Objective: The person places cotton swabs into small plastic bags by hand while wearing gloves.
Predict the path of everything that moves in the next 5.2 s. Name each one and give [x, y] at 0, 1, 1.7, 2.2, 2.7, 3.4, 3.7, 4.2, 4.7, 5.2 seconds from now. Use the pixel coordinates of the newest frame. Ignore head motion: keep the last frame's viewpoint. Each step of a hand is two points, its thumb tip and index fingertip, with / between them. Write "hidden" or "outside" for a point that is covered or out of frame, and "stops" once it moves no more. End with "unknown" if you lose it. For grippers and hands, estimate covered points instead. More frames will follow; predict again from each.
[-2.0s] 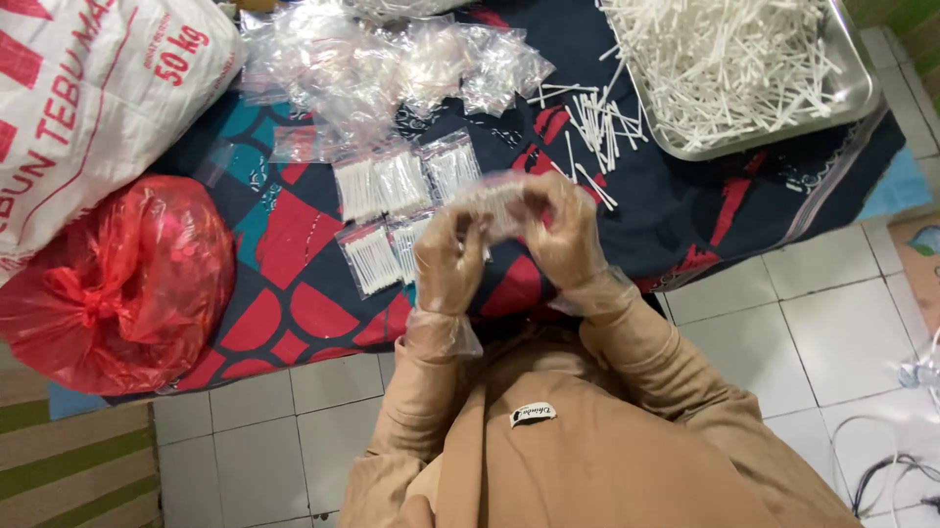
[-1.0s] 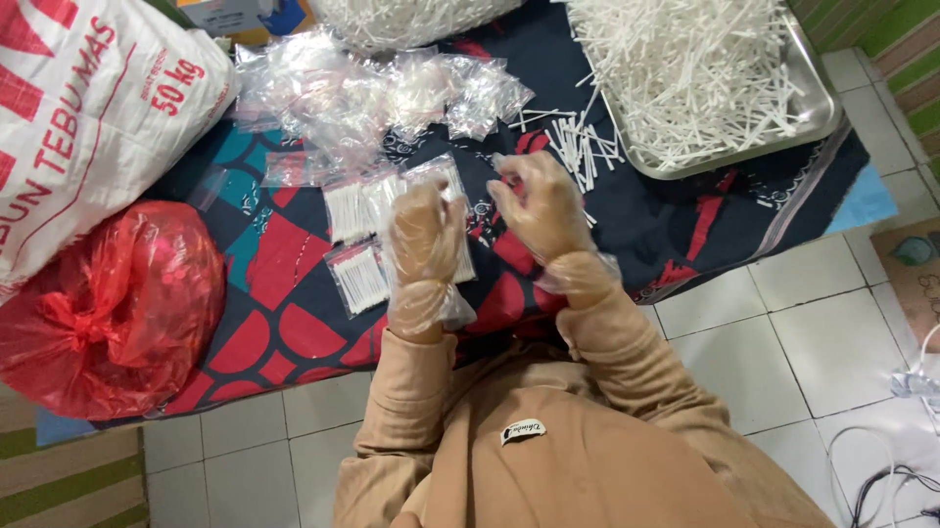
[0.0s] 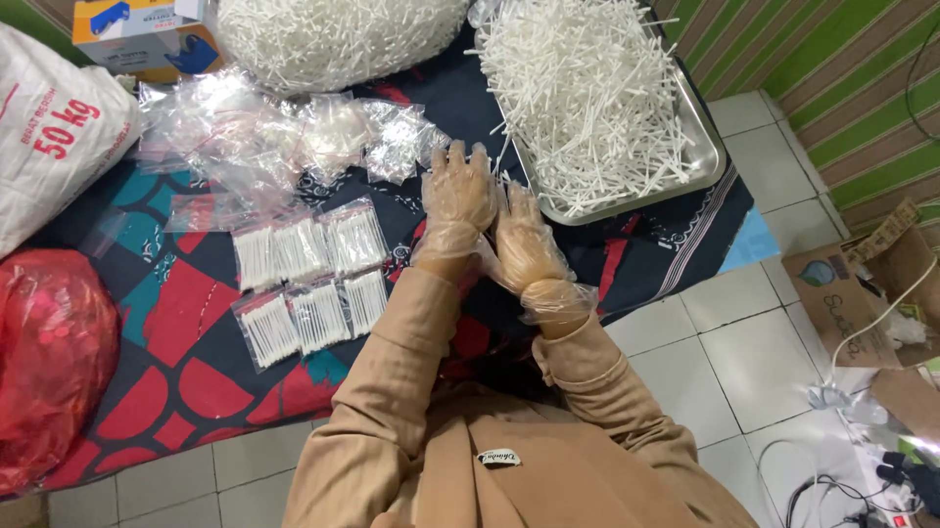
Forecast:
small bunch of loose cotton swabs: [492, 183] [505, 203] [488, 232] [477, 235] stops
white cotton swab: hidden hidden hidden hidden [498, 250] [490, 272] [488, 273] [467, 289] [441, 289] hidden
left hand: [490, 182]/[477, 150] [501, 187]/[494, 193] [468, 273]/[478, 242] [479, 274]/[489, 252] [476, 263]/[472, 249] [478, 268]/[478, 262] [472, 275]/[475, 270] [468, 308]/[468, 306] [432, 279]/[433, 272] [444, 263]/[465, 251]
right hand: [481, 257]/[497, 197] [499, 262]/[494, 230] [520, 257]/[515, 251] [502, 263]/[508, 244] [513, 258]/[516, 257] [502, 272]/[502, 271] [502, 270]/[502, 266] [461, 279]/[461, 283] [450, 288]/[454, 284] [466, 276]/[464, 268]

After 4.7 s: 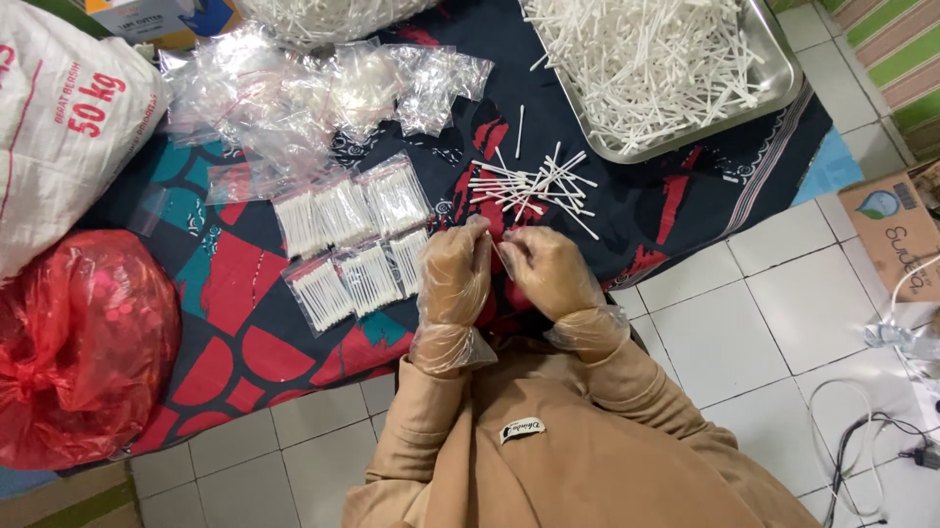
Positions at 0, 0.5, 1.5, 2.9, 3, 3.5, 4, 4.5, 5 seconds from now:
white cotton swab: hidden [521, 210] [510, 240] hidden hidden hidden hidden hidden hidden
white cotton swab: hidden hidden hidden [545, 209] [542, 215] [504, 241] [499, 248] hidden hidden
white cotton swab: hidden hidden hidden hidden hidden hidden hidden [564, 212] [578, 227]
left hand: [487, 236]/[488, 228] [502, 217]/[527, 202] [508, 245]/[513, 241] [540, 214]/[528, 215] [536, 218]/[534, 217] [508, 278]/[487, 245] [504, 294]/[487, 262] [524, 250]/[524, 231] [566, 231]/[573, 222]
right hand: [503, 245]/[507, 241] [523, 230]/[521, 222] [505, 266]/[506, 261] [553, 210]/[562, 210] [541, 217]/[555, 212] [514, 239]/[515, 230] [502, 253]/[502, 252] [580, 224]/[584, 213] [588, 235]/[591, 235]

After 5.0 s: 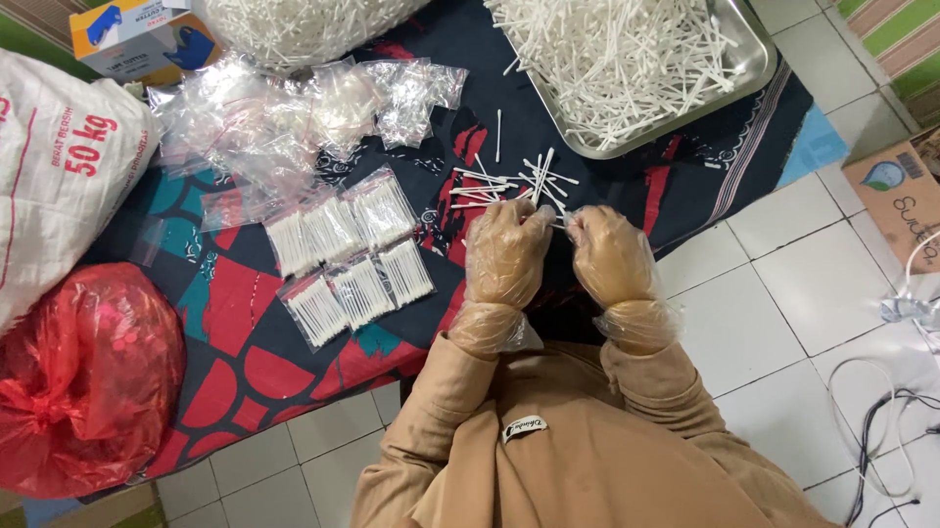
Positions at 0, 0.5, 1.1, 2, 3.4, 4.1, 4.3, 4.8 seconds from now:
small bunch of loose cotton swabs: [519, 182] [519, 182] [519, 182] [519, 182] [519, 182] [505, 182] [497, 185] [497, 185]
white cotton swab: [560, 223] [515, 253] [484, 248] hidden hidden hidden hidden hidden
white cotton swab: hidden hidden [548, 213] [528, 227] hidden hidden hidden hidden
white cotton swab: hidden hidden hidden hidden hidden [548, 198] [551, 202] [514, 250]
left hand: [546, 228]/[553, 219] [506, 255]/[507, 243] [467, 252]/[458, 233] [520, 227]/[516, 206] [533, 216]/[533, 196] [523, 202]/[521, 190] [529, 211]/[525, 186] [504, 253]/[504, 252]
right hand: [572, 230]/[575, 229] [524, 245]/[534, 235] [493, 256]/[497, 250] [544, 234]/[551, 233] [563, 190]/[569, 175] [573, 206]/[578, 210] [572, 213]/[578, 214] [522, 239]/[522, 240]

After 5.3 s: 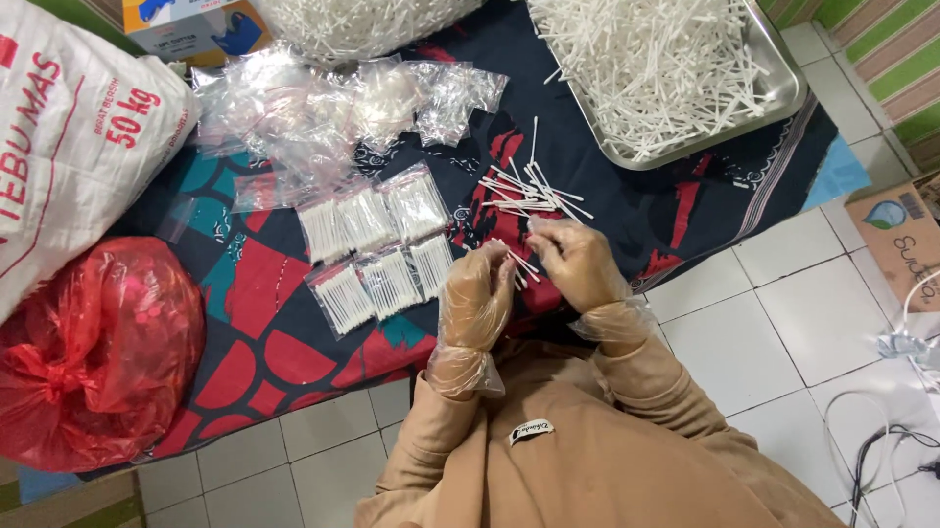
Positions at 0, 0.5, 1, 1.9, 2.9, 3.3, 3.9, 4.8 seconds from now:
white cotton swab: hidden [566, 194] [568, 203] [530, 261] hidden hidden hidden hidden
white cotton swab: hidden hidden hidden hidden [568, 208] [591, 216] [561, 214] [516, 264]
left hand: [515, 257]/[511, 253] [543, 237]/[540, 219] [566, 236]/[560, 201] [513, 240]/[513, 247] [556, 228]/[549, 197] [570, 237]/[567, 206] [558, 211]/[541, 171] [510, 264]/[499, 262]
right hand: [528, 235]/[529, 236] [580, 209]/[582, 199] [579, 206]/[587, 208] [553, 246]/[541, 239] [580, 223]/[589, 217] [613, 230]/[620, 230] [576, 223]/[580, 227] [528, 264]/[524, 253]

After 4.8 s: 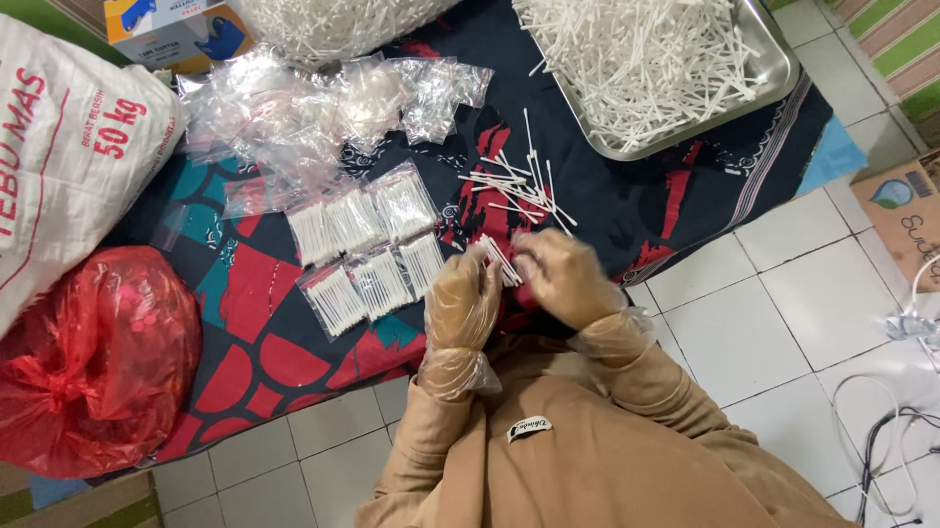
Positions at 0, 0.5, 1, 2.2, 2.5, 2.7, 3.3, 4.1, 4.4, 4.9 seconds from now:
white cotton swab: hidden hidden [527, 221] [509, 218] [505, 233] [511, 247] [503, 260] hidden hidden hidden
left hand: [497, 262]/[487, 260] [509, 212]/[504, 206] [511, 212]/[505, 197] [497, 258]/[484, 264] [495, 247]/[480, 216] [504, 253]/[503, 245] [489, 276]/[467, 256] [505, 265]/[493, 254] [517, 243]/[505, 225] [547, 236]/[537, 213]
right hand: [516, 261]/[512, 250] [533, 226]/[537, 218] [555, 216]/[561, 215] [533, 229]/[535, 221] [531, 242]/[534, 236] [517, 245]/[517, 246] [513, 293]/[505, 257] [529, 263]/[525, 242] [559, 225]/[569, 213] [572, 223]/[579, 222]

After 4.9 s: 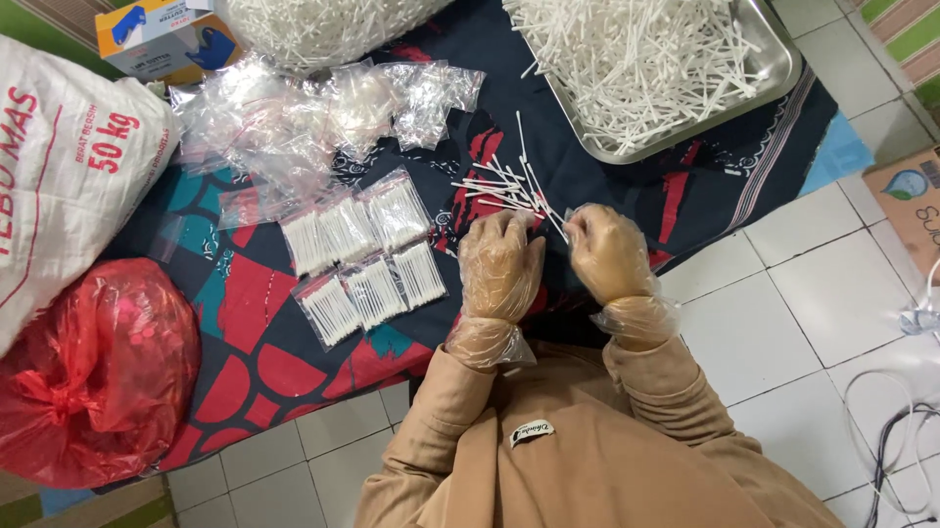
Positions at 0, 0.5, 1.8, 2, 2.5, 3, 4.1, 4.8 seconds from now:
white cotton swab: [558, 223] [516, 252] hidden hidden hidden hidden hidden hidden
white cotton swab: hidden [546, 215] [546, 221] [544, 220] [522, 257] [494, 260] hidden hidden
white cotton swab: hidden hidden hidden hidden [497, 217] [497, 217] [511, 226] [488, 253]
left hand: [541, 243]/[530, 221] [514, 244]/[515, 251] [543, 237]/[531, 219] [532, 240]/[524, 224] [520, 261]/[518, 260] [479, 283]/[474, 291] [511, 240]/[505, 216] [488, 267]/[473, 266]
right hand: [568, 229]/[576, 227] [524, 253]/[520, 247] [565, 235]/[569, 235] [558, 234]/[559, 237] [541, 244]/[539, 243] [500, 273]/[497, 260] [527, 247]/[532, 242] [505, 266]/[496, 255]

